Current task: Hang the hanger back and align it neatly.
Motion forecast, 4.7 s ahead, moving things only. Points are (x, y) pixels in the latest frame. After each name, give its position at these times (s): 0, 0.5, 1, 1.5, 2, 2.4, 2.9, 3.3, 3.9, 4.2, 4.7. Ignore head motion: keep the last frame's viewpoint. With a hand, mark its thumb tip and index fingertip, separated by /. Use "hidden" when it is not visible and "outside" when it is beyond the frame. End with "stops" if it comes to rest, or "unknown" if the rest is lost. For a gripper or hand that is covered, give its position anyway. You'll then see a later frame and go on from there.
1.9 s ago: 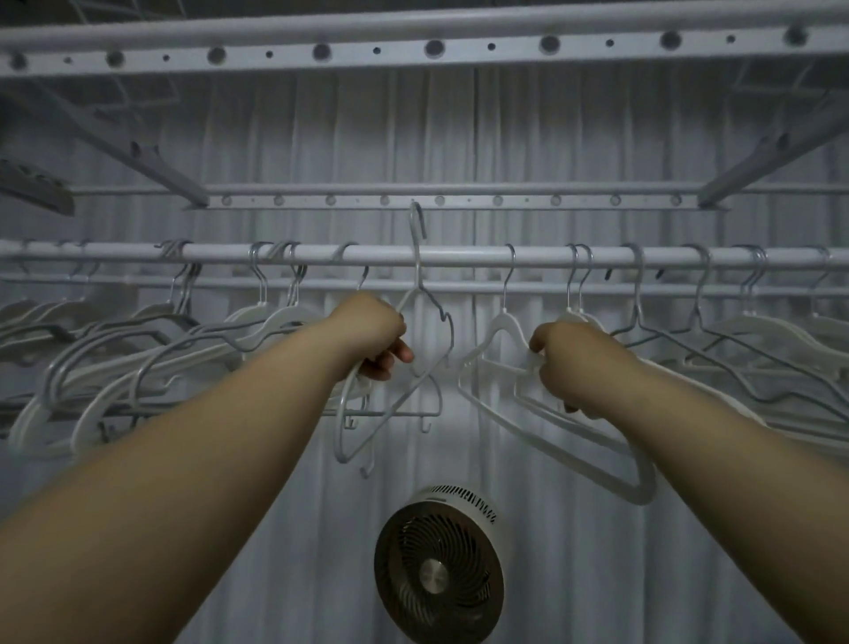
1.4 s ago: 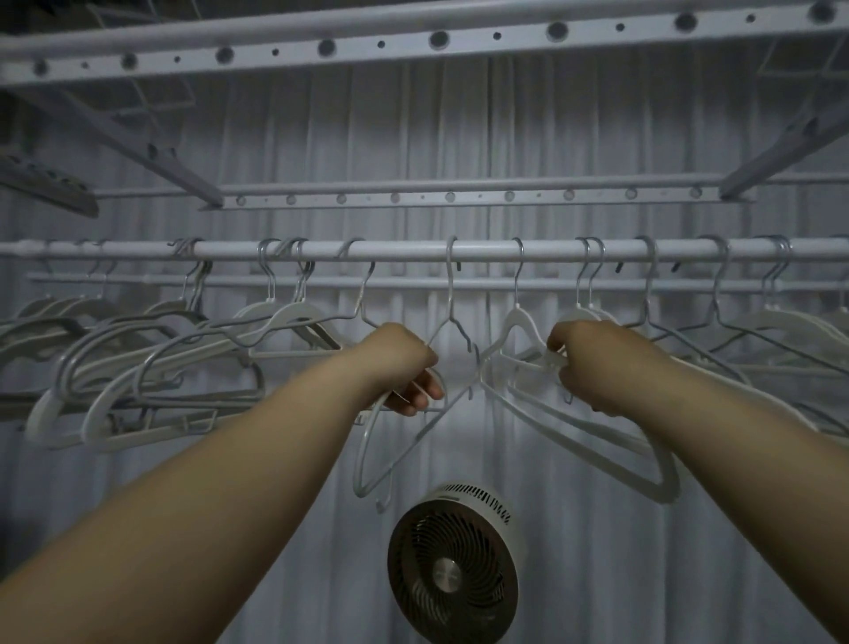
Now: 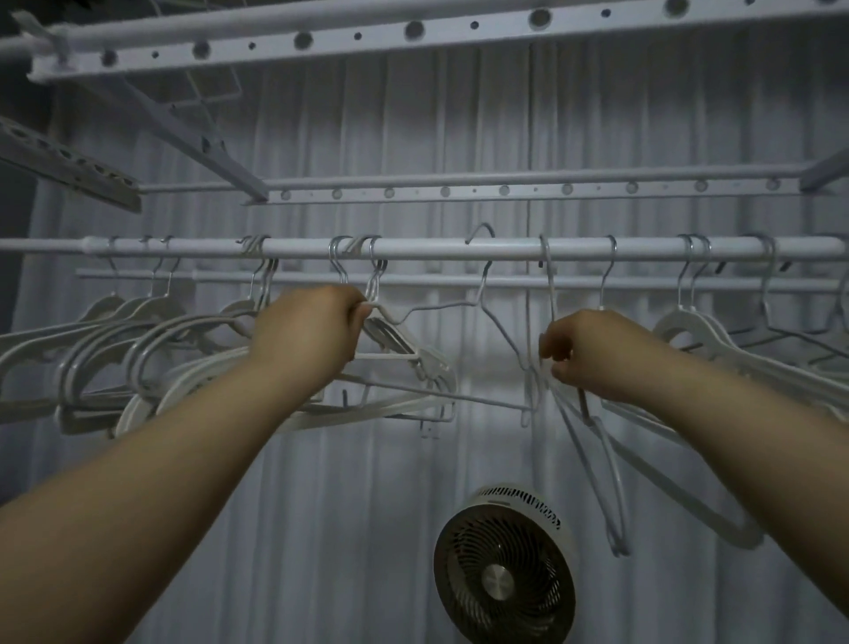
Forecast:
gray wire hanger: (577, 405) (597, 409) (589, 431) hidden hidden hidden hidden (668, 432) (627, 412) (628, 415) (616, 409)
gray wire hanger: (424, 352) (409, 387) (338, 594) outside hidden hidden outside (418, 490) (441, 391) (450, 405) (477, 392)
left hand: (367, 289)/(357, 312) (388, 331)/(381, 344) (271, 442)/(289, 464) outside unknown
right hand: (547, 360)/(529, 349) (567, 360)/(545, 350) (525, 382)/(509, 359) (313, 511)/(313, 538) (103, 561)/outside (319, 447)/(256, 494) (539, 359)/(530, 336) (642, 387)/(619, 362) (632, 377)/(600, 351) (642, 379)/(610, 364) (616, 381)/(600, 350)

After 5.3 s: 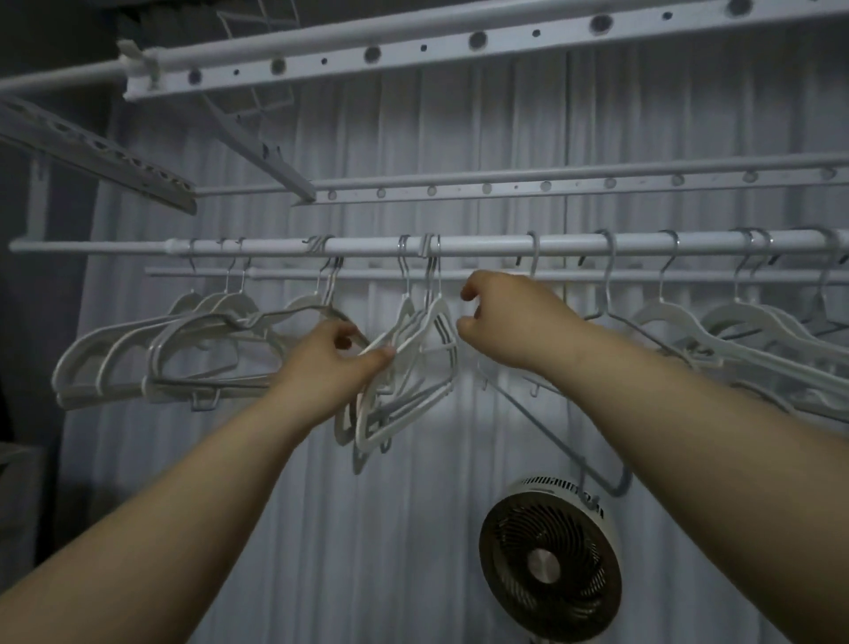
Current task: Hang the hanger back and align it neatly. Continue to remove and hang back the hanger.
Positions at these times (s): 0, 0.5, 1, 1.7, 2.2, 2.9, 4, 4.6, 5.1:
gray wire hanger: (405, 372) (405, 372) (405, 372) (405, 372) (403, 364) (392, 370) (475, 424) outside outside
gray wire hanger: (395, 369) (395, 369) (395, 369) (395, 369) (398, 364) (380, 369) (366, 364) (400, 363) (400, 363)
white plastic hanger: (411, 378) (407, 377) (440, 376) (513, 384) (531, 365) stops
pair of white plastic hangers: (378, 365) (370, 375) (371, 371) (329, 370) (297, 355) stops
left hand: (388, 338)/(358, 323) (365, 323)/(385, 362) (353, 359)/(354, 376) (324, 341)/(330, 359) (417, 341)/(398, 309) (375, 356)/(375, 297) (319, 365)/(335, 339) (329, 559)/(324, 587) outside
right hand: (457, 306)/(456, 293) (390, 336)/(390, 358) (417, 342)/(414, 348) (481, 311)/(494, 294) (395, 342)/(392, 347) (379, 340)/(374, 350) (495, 357)/(479, 358) (589, 475)/(575, 474) (635, 527)/(618, 539)

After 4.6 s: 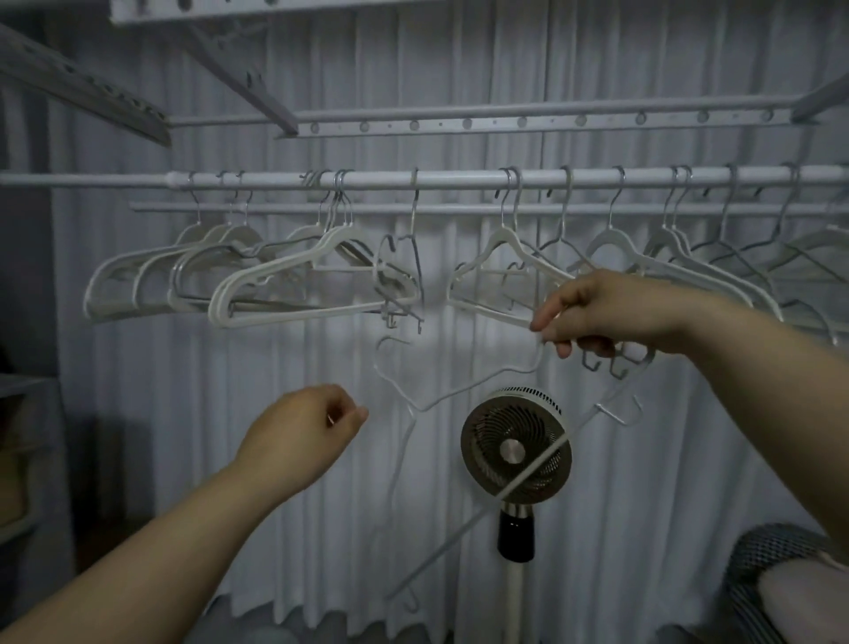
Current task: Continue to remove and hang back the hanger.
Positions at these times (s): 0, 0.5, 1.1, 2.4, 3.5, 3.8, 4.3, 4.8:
gray wire hanger: (491, 445) (390, 495) (302, 386) (394, 257) (460, 292) stops
gray wire hanger: (401, 281) (401, 281) (401, 281) (401, 281) (401, 281) (393, 276) (385, 262) (383, 271)
white plastic hanger: (511, 281) (511, 281) (511, 281) (525, 288) stops
left hand: (365, 401)/(363, 419) (175, 576)/(193, 603) (201, 330)/(214, 345) (365, 217)/(367, 211) (381, 254)/(354, 243) (343, 261)/(338, 282) (337, 231)/(340, 245) (352, 241)/(351, 240)
right hand: (538, 338)/(529, 337) (554, 340)/(542, 337) (533, 286)/(538, 274) (569, 281)/(548, 259) (571, 289)/(547, 266) (567, 291)/(543, 269) (570, 297)/(547, 274) (573, 304)/(550, 280)

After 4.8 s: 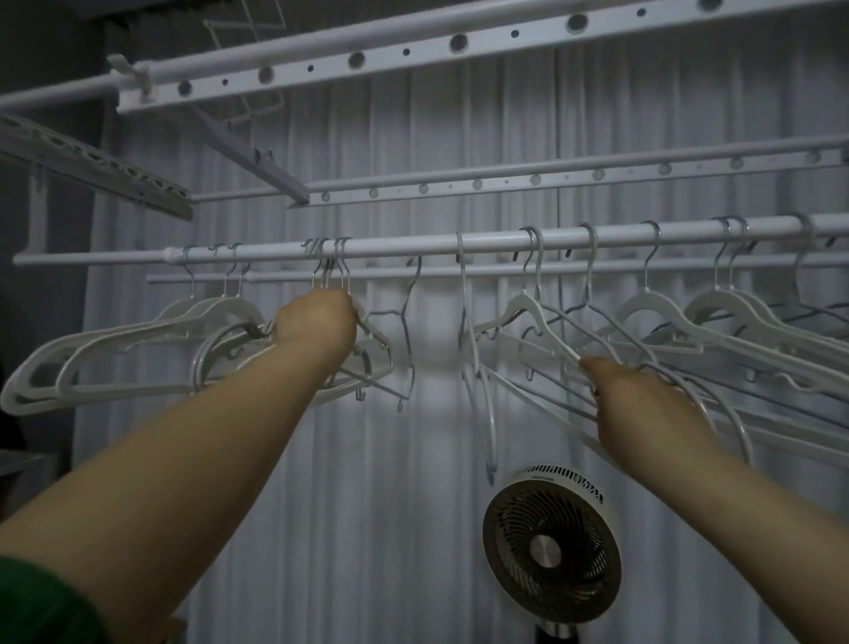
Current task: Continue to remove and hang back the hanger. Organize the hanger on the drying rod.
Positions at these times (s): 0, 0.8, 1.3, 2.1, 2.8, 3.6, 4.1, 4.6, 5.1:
gray wire hanger: (478, 378) (478, 378) (478, 378) (478, 378) (478, 378) (497, 358) (515, 362) (510, 365) (491, 361)
gray wire hanger: (371, 352) (169, 536) outside outside (80, 591) (335, 387) (374, 365) (385, 378) (408, 366)
pair of white plastic hangers: (305, 356) (305, 356) (305, 356) (305, 356) (305, 356) (305, 356) (305, 356) (305, 356) (285, 364)
left hand: (337, 317)/(339, 313) (122, 409)/(130, 435) outside outside (182, 456)/(144, 493) (351, 325)/(360, 349) (376, 316)/(385, 334) (389, 324)/(390, 354) (302, 282)/(309, 278)
right hand: (612, 391)/(578, 357) (486, 396)/(491, 367) (76, 540)/(34, 539) outside (389, 339)/(423, 315) (553, 347)/(532, 326) (577, 352)/(555, 344) (562, 351)/(544, 346) (460, 312)/(467, 280)

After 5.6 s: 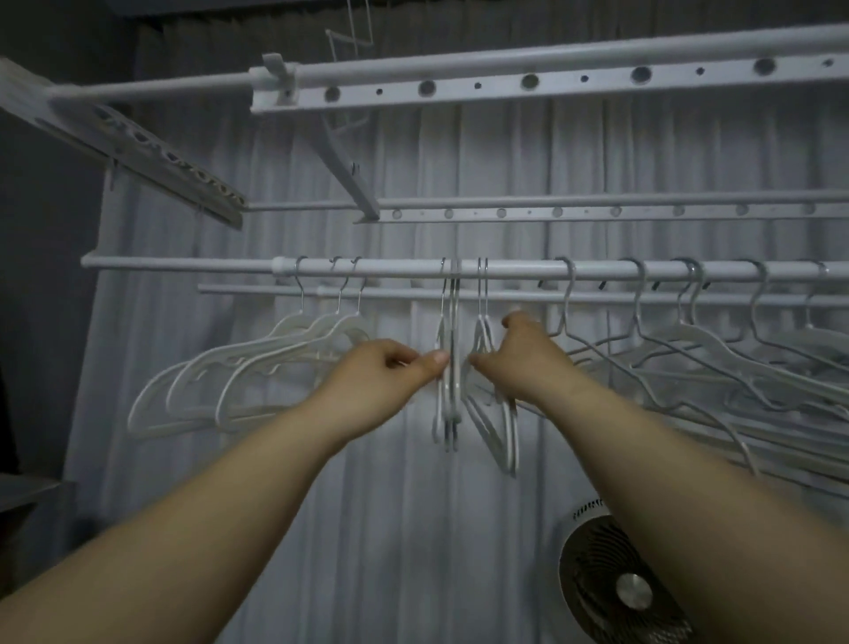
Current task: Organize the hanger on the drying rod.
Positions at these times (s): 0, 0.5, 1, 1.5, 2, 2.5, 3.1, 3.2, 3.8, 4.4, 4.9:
gray wire hanger: (456, 372) (456, 372) (456, 372) (470, 387) (473, 385) (475, 369) (475, 364) (478, 370) (501, 468) outside outside
gray wire hanger: (450, 372) (450, 372) (450, 372) (462, 388) (433, 389) (410, 383) (397, 386) (399, 386) (400, 374) stops
pair of white plastic hangers: (494, 392) (540, 396) (538, 392) (550, 394) stops
white plastic hanger: (440, 374) (449, 382) (461, 384) (447, 394) (424, 390) (384, 384) (365, 388) (365, 388) (346, 371) stops
left hand: (445, 348)/(432, 369) (504, 374)/(463, 393) (482, 334)/(464, 328) (476, 361)/(442, 347) (443, 379)/(421, 365) (397, 369)/(386, 355) (375, 375)/(362, 359) (375, 374)/(363, 360) (322, 377)/(340, 371) outside/(433, 609) (93, 562)/(120, 587)
right hand: (466, 356)/(500, 321) (531, 367)/(532, 348) (494, 314)/(491, 347) (473, 361)/(469, 377) (482, 373)/(484, 389) (516, 351)/(507, 363) (502, 339)/(495, 346) (505, 345)/(499, 348) (537, 406)/(531, 409) (842, 497)/(844, 522) (694, 398)/(679, 410)

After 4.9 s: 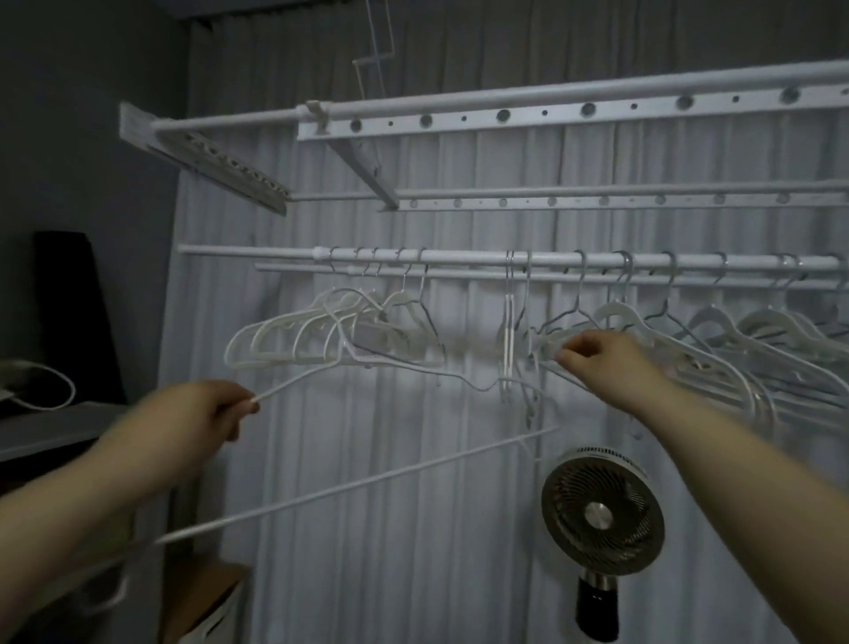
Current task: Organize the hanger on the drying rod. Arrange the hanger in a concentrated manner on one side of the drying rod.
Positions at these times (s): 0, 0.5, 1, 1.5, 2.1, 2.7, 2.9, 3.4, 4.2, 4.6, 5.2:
gray wire hanger: (325, 438) (305, 395) (353, 347) (389, 313) (431, 344) (451, 349) (451, 349) (462, 351) (470, 350) (463, 349) (428, 352)
gray wire hanger: (405, 332) (405, 332) (405, 332) (405, 332) (405, 332) (405, 332) (405, 332) (398, 336) (397, 332) (387, 390) (331, 422)
pair of white plastic hangers: (509, 348) (489, 348) (506, 354) (516, 353) (529, 356) (519, 347) stops
left hand: (249, 399)/(256, 414) (271, 329)/(272, 340) (314, 311)/(325, 309) (369, 281)/(376, 280) (422, 326)/(428, 326) (386, 320)/(376, 290) (364, 326)/(358, 308) (365, 322)/(372, 329) (376, 317)/(386, 313) (348, 354)/(354, 367) (219, 339)/(225, 356)
right hand: (550, 347)/(553, 356) (441, 339)/(484, 307) (497, 354)/(500, 329) (527, 345)/(513, 321) (534, 353)/(519, 333) (511, 323)/(514, 305) (441, 319)/(460, 301) (483, 347)/(483, 337) (498, 345)/(491, 336) (484, 360)/(486, 348) (421, 338)/(436, 321)

